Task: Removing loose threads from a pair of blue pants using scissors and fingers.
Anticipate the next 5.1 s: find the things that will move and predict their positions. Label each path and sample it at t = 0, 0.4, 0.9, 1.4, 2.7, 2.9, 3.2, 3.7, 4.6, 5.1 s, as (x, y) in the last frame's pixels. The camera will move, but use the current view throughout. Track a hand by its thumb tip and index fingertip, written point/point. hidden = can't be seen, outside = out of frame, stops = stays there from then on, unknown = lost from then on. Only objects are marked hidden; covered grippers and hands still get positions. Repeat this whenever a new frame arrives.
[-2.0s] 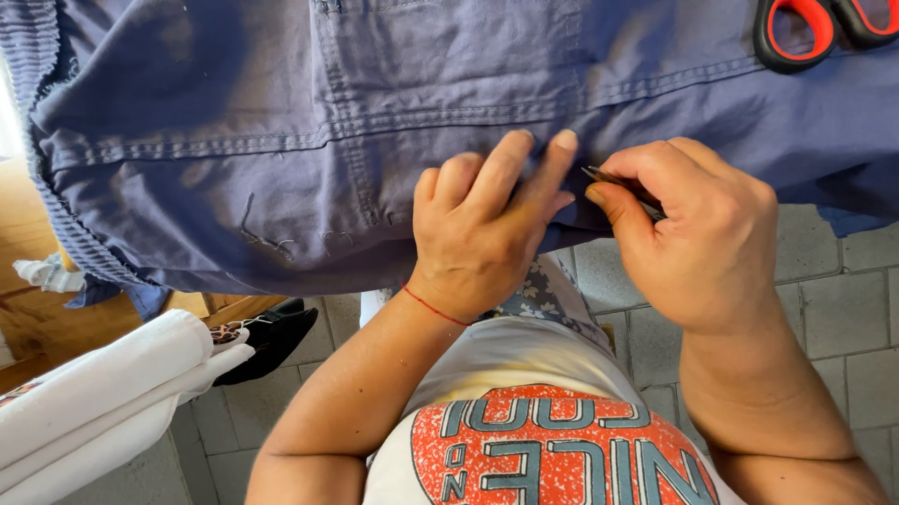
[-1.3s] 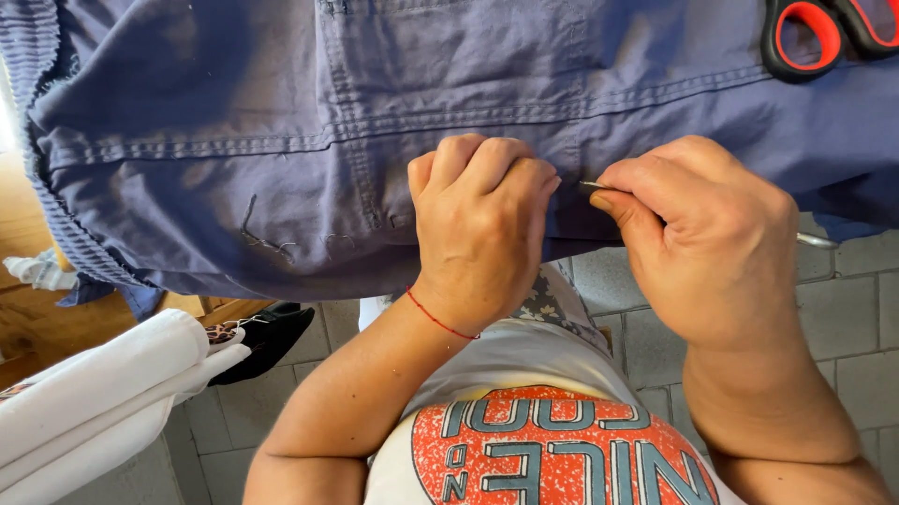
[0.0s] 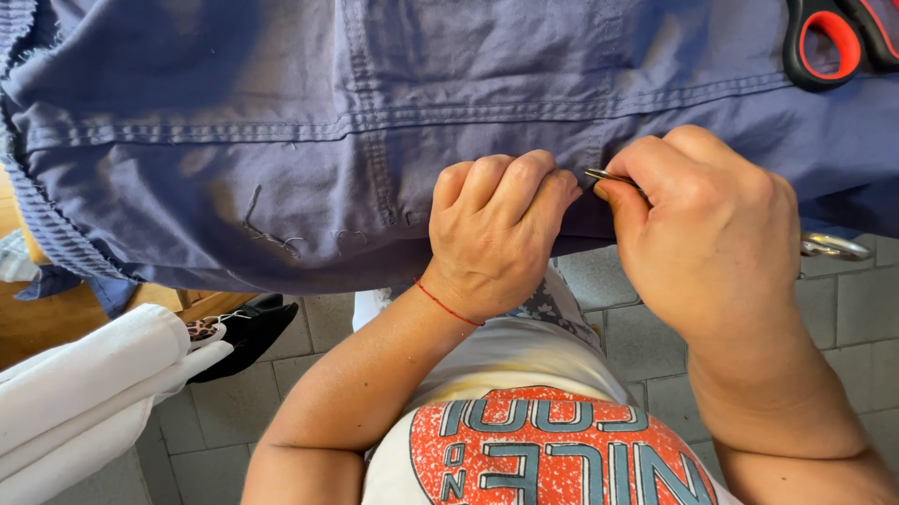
metal thread snips: (614, 177) (674, 184) (626, 179) (620, 176) (618, 179) (617, 171) (615, 168) (637, 165) (684, 184) (631, 162)
left hand: (571, 178)/(562, 188) (602, 187)/(572, 157) (581, 169)/(559, 189) (578, 170)/(557, 191) (586, 172)/(565, 190) (576, 175)/(568, 187) (567, 173)/(569, 185) (590, 181)/(564, 194) (588, 163)/(567, 185) (581, 165)/(566, 185)
right hand: (605, 181)/(621, 183) (615, 175)/(643, 174) (616, 172)/(624, 175) (614, 177)/(628, 180) (625, 169)/(631, 173) (616, 163)/(623, 171) (615, 165)/(622, 169) (607, 164)/(617, 162) (631, 169)/(645, 171) (617, 159)/(630, 162)

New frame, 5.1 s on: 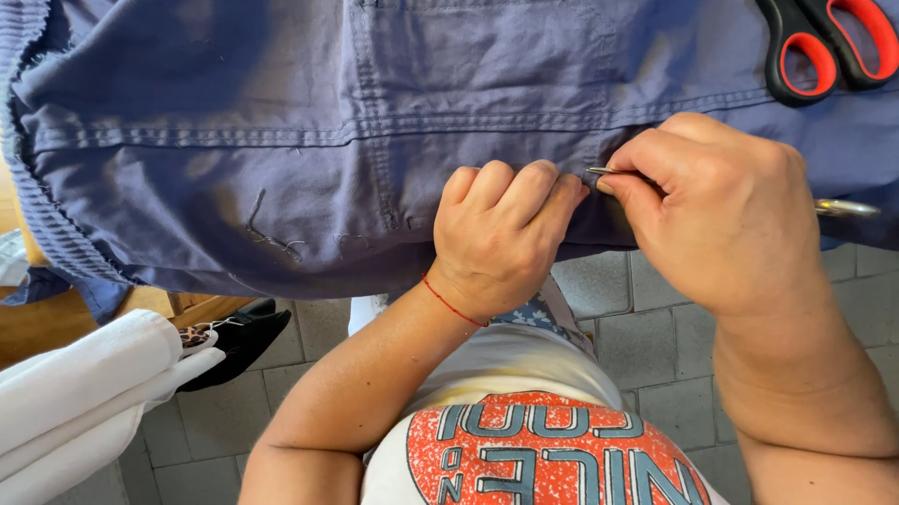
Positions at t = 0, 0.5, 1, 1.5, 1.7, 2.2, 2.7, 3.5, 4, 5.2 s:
metal thread snips: (624, 173) (609, 166) (683, 234) (629, 169) (626, 167) (620, 162) (690, 185) (615, 160) (624, 161) (673, 171)
left hand: (577, 175)/(562, 194) (564, 177)/(562, 195) (594, 189)/(584, 158) (570, 181)/(578, 182) (566, 183)/(576, 181) (572, 191)/(569, 207) (581, 165)/(587, 163) (571, 181)/(575, 179) (568, 183)/(575, 180) (581, 170)/(585, 163)
right hand: (610, 169)/(623, 173) (608, 173)/(624, 170) (619, 252)/(632, 242) (613, 170)/(624, 167) (611, 169)/(627, 168) (596, 166)/(602, 160) (627, 182)/(646, 176) (606, 166)/(623, 161) (611, 166)/(626, 163) (630, 160)/(642, 162)

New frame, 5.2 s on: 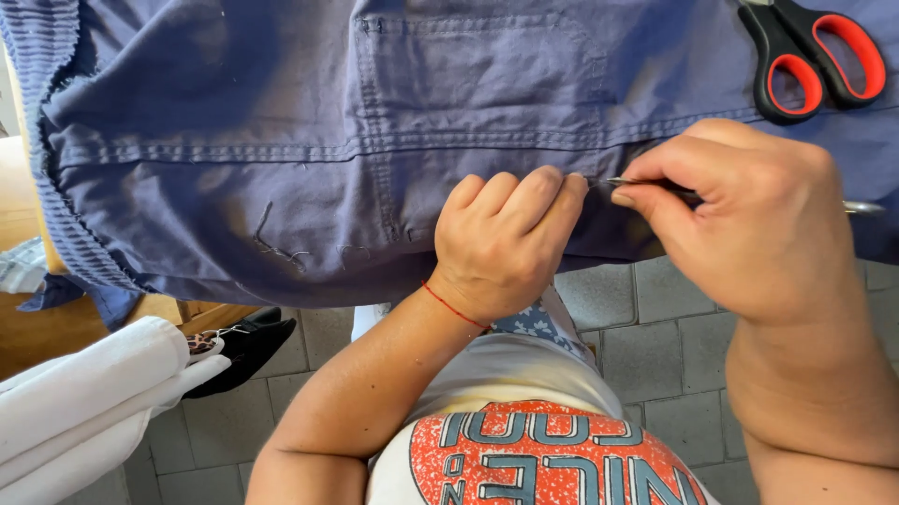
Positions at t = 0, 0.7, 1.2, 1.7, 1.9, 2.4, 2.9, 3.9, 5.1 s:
metal thread snips: (663, 188) (611, 175) (654, 241) (623, 170) (622, 171) (603, 165) (696, 178) (605, 159) (648, 183)
left hand: (572, 187)/(577, 180) (562, 196)/(570, 190) (566, 203)/(573, 181) (564, 197)/(577, 189) (562, 198)/(574, 188) (559, 198)/(572, 190) (589, 178)/(586, 143) (568, 189)/(574, 182) (562, 213)/(572, 201)
right hand: (622, 177)/(633, 179) (604, 175)/(616, 175) (597, 254)/(607, 254) (620, 165)/(621, 169) (615, 168)/(620, 167) (596, 167)/(607, 164) (639, 167)/(663, 163) (599, 161)/(607, 158) (588, 189)/(601, 185)

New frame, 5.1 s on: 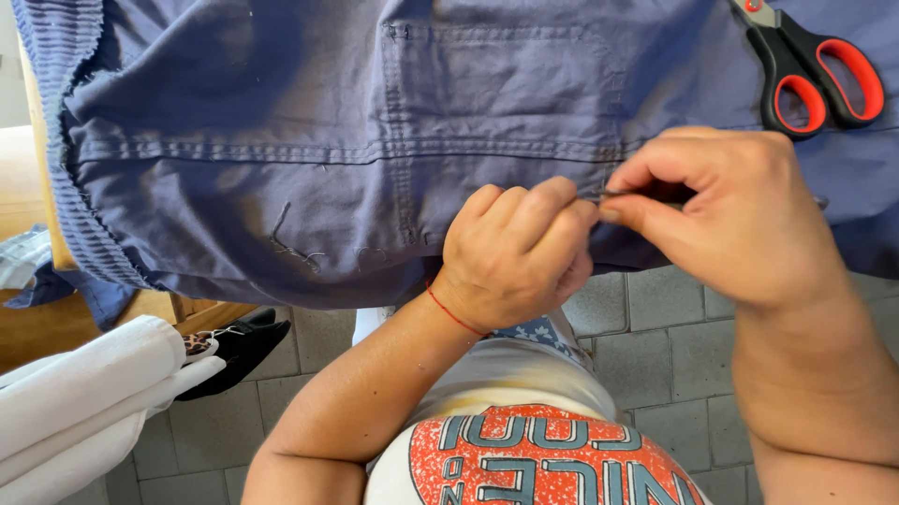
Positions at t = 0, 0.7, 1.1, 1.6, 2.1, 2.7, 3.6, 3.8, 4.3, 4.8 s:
metal thread snips: (660, 195) (641, 173) (632, 169) (663, 174) (670, 268) (643, 183) (704, 203) (681, 213) (628, 211) (623, 209)
left hand: (578, 222)/(588, 210) (593, 193)/(597, 184) (589, 191)/(592, 185) (586, 206)/(594, 202) (597, 193)/(610, 178) (554, 176)/(562, 186) (546, 252)/(558, 193) (532, 272)/(538, 265) (495, 391)/(458, 371) (546, 261)/(549, 262)
right hand: (601, 199)/(614, 195) (628, 174)/(631, 173) (625, 170)/(632, 170) (611, 177)/(625, 172) (628, 283)/(632, 279) (615, 178)/(630, 178) (650, 175)/(676, 182) (643, 188)/(657, 195) (628, 205)/(611, 196) (623, 208)/(615, 192)

